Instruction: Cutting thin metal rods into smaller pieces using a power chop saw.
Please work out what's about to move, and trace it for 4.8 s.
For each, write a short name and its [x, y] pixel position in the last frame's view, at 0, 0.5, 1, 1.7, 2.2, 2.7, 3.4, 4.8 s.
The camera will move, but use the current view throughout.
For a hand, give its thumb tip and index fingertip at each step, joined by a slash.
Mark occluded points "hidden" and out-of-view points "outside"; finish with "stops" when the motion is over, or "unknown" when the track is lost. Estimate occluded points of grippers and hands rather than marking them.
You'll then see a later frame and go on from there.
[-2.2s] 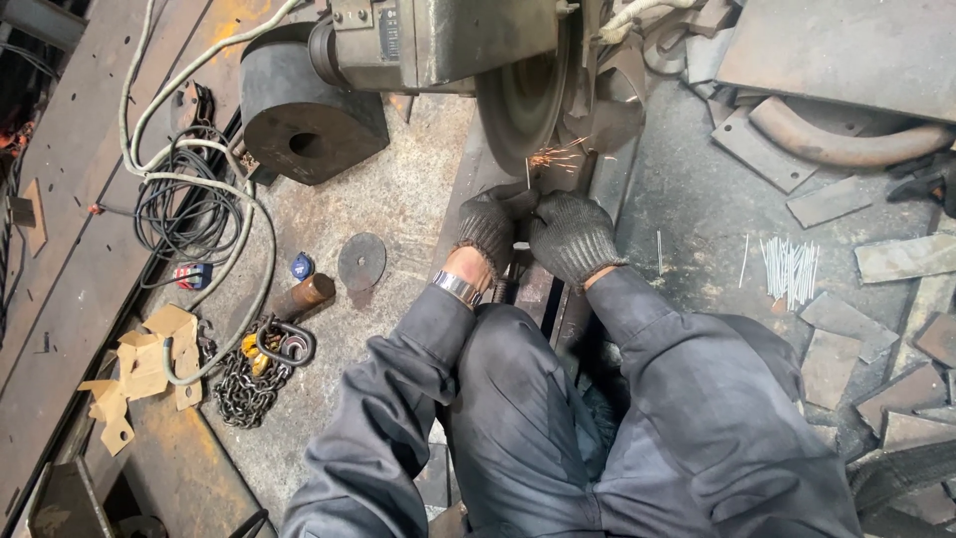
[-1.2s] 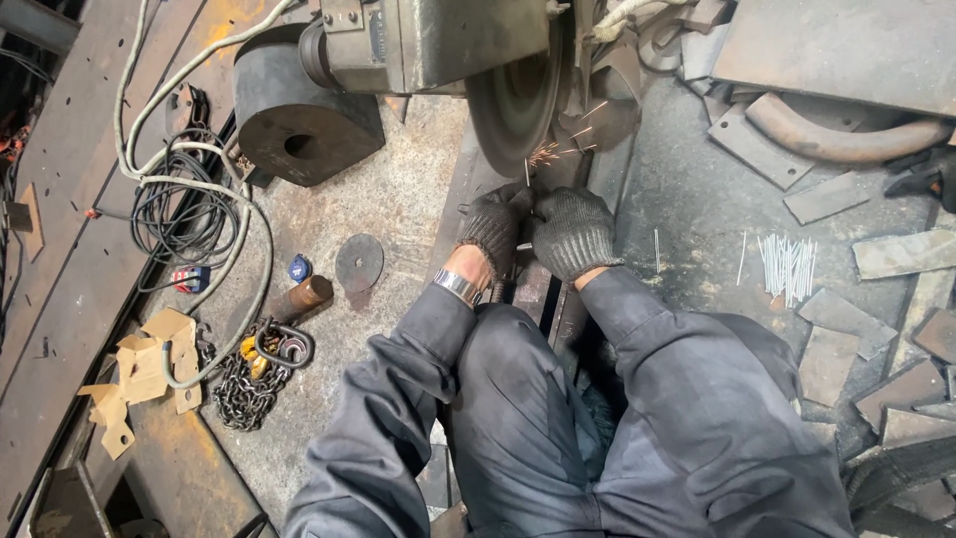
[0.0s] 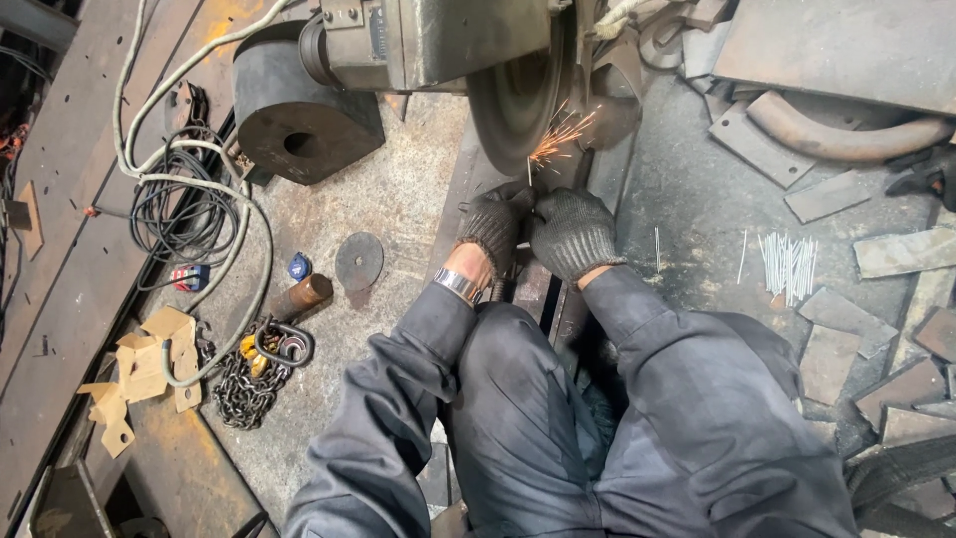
thin silver metal rod: [530, 175] [524, 175] [528, 176] [528, 175] [531, 177] [529, 175] [550, 194] [687, 241]
left hand: [532, 191]/[530, 187] [535, 195]/[531, 187] [534, 191]/[534, 188] [538, 194]/[532, 189] [535, 193]/[535, 189] [539, 193]/[532, 186] [495, 286]/[492, 261] unknown
right hand: [533, 217]/[541, 221] [532, 219]/[540, 223] [536, 213]/[549, 220] [536, 216]/[545, 224] [534, 208]/[550, 218] [534, 217]/[546, 226] [564, 235]/[566, 244] [689, 264]/[697, 265]

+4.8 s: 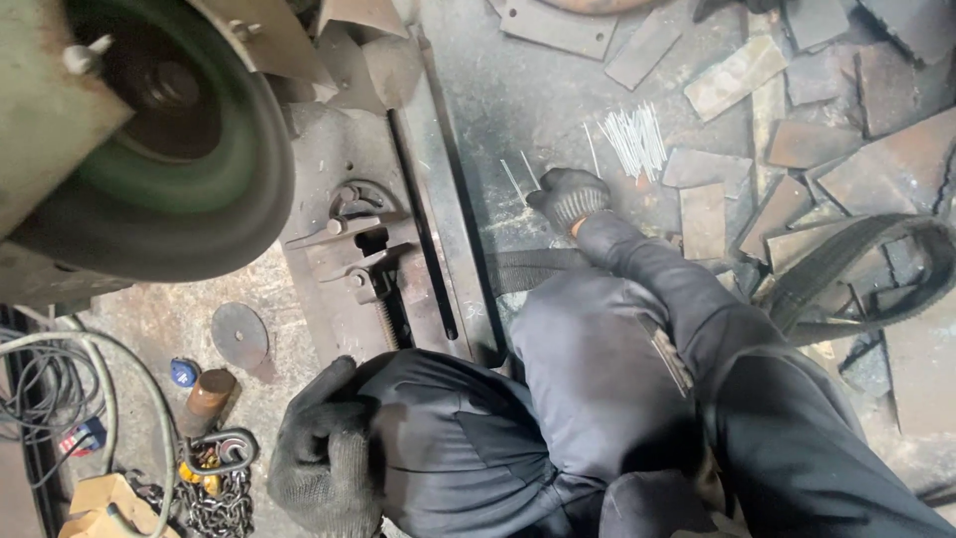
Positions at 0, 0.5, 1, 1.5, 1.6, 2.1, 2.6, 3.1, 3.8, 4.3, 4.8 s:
thin silver metal rod: [592, 149] [592, 144] [594, 132] [452, 225] [412, 269] [400, 310] [398, 304] [414, 312] [385, 259] [352, 217] [338, 201]
right hand: [536, 204]/[547, 197] [600, 170]/[604, 149] [597, 170]/[600, 140] [449, 337]/[428, 296] [405, 384]/[381, 346] [400, 396]/[382, 347] [395, 379]/[383, 372] [406, 405]/[390, 386] [381, 348]/[391, 352] [351, 306]/[365, 306] [352, 276]/[363, 266]

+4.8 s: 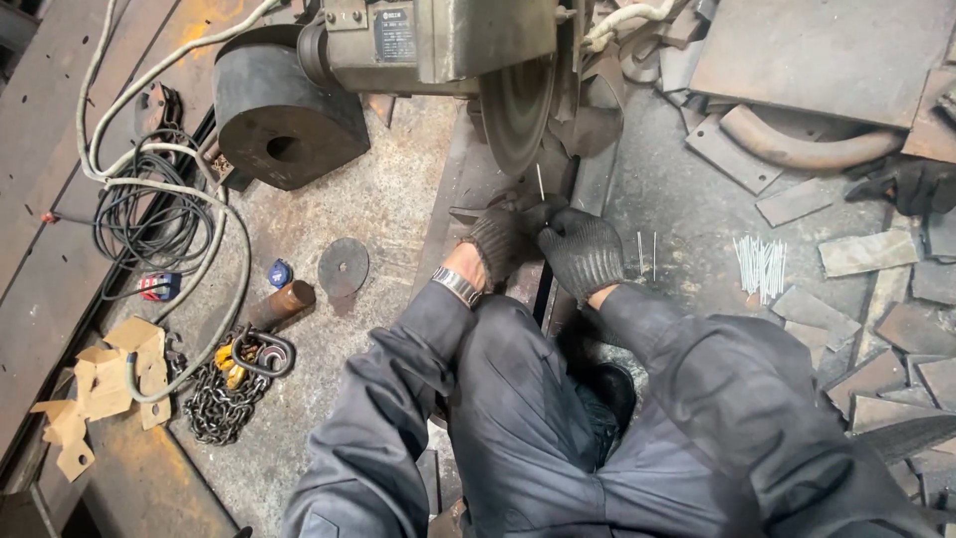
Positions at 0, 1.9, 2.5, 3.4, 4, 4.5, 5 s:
thin silver metal rod: [541, 185] [521, 187] stops
left hand: [552, 204]/[558, 200] [507, 213]/[505, 203] [525, 200]/[523, 194] [532, 202]/[526, 196] [528, 199]/[526, 192] [534, 204]/[536, 195] [524, 199]/[519, 193]
right hand: [544, 236]/[550, 235] [539, 223]/[544, 228] [528, 223]/[541, 235] [523, 230]/[536, 236] [528, 223]/[539, 232] [519, 224]/[537, 236] [520, 228]/[539, 235]

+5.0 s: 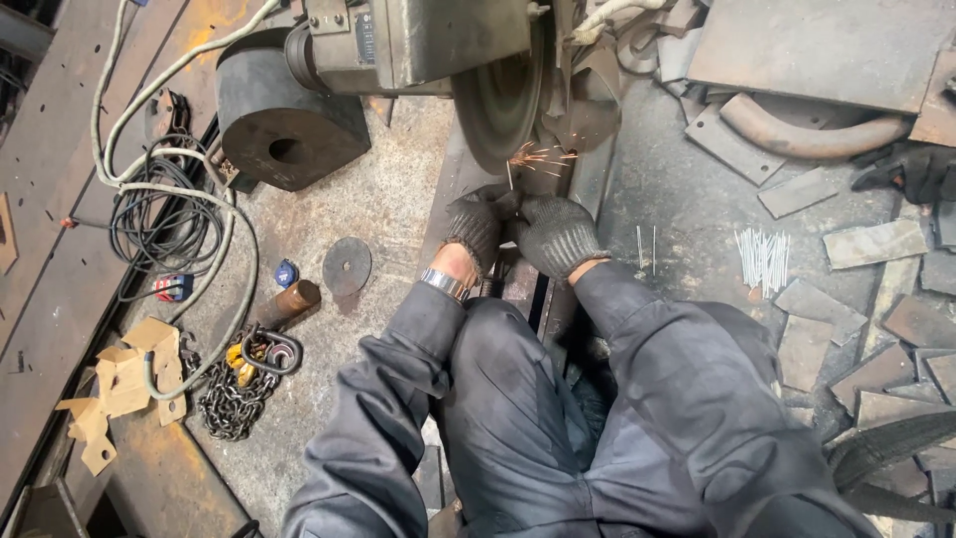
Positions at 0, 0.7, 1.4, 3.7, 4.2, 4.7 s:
left hand: [517, 192]/[513, 186] [518, 191]/[518, 181] [509, 194]/[521, 187] [512, 199]/[514, 184] [502, 196]/[511, 186] [521, 203]/[532, 202]

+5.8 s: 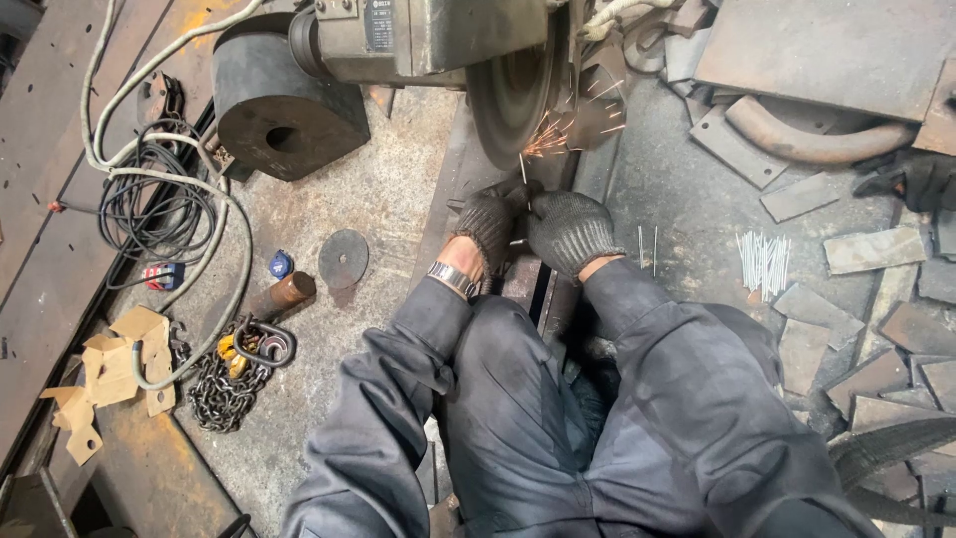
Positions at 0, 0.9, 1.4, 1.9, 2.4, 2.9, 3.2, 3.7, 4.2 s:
thin silver metal rod: [523, 172] [516, 185] [516, 212] [534, 218] [533, 216] [537, 226] [555, 194] [541, 178] [529, 176]
left hand: [531, 185]/[529, 190] [529, 209]/[524, 195] [521, 215]/[528, 199] [538, 223]/[542, 215] [532, 218]/[533, 217] [530, 203]/[539, 211] [554, 217]/[547, 206] [554, 199]/[551, 191] [548, 187]/[547, 184]
right hand: [525, 217]/[543, 226] [520, 228]/[537, 242] [559, 245]/[556, 222] [561, 229]/[565, 193] [553, 230]/[568, 201] [572, 226]/[573, 217] [566, 232]/[567, 211] [550, 225]/[550, 216] [537, 219]/[539, 222]

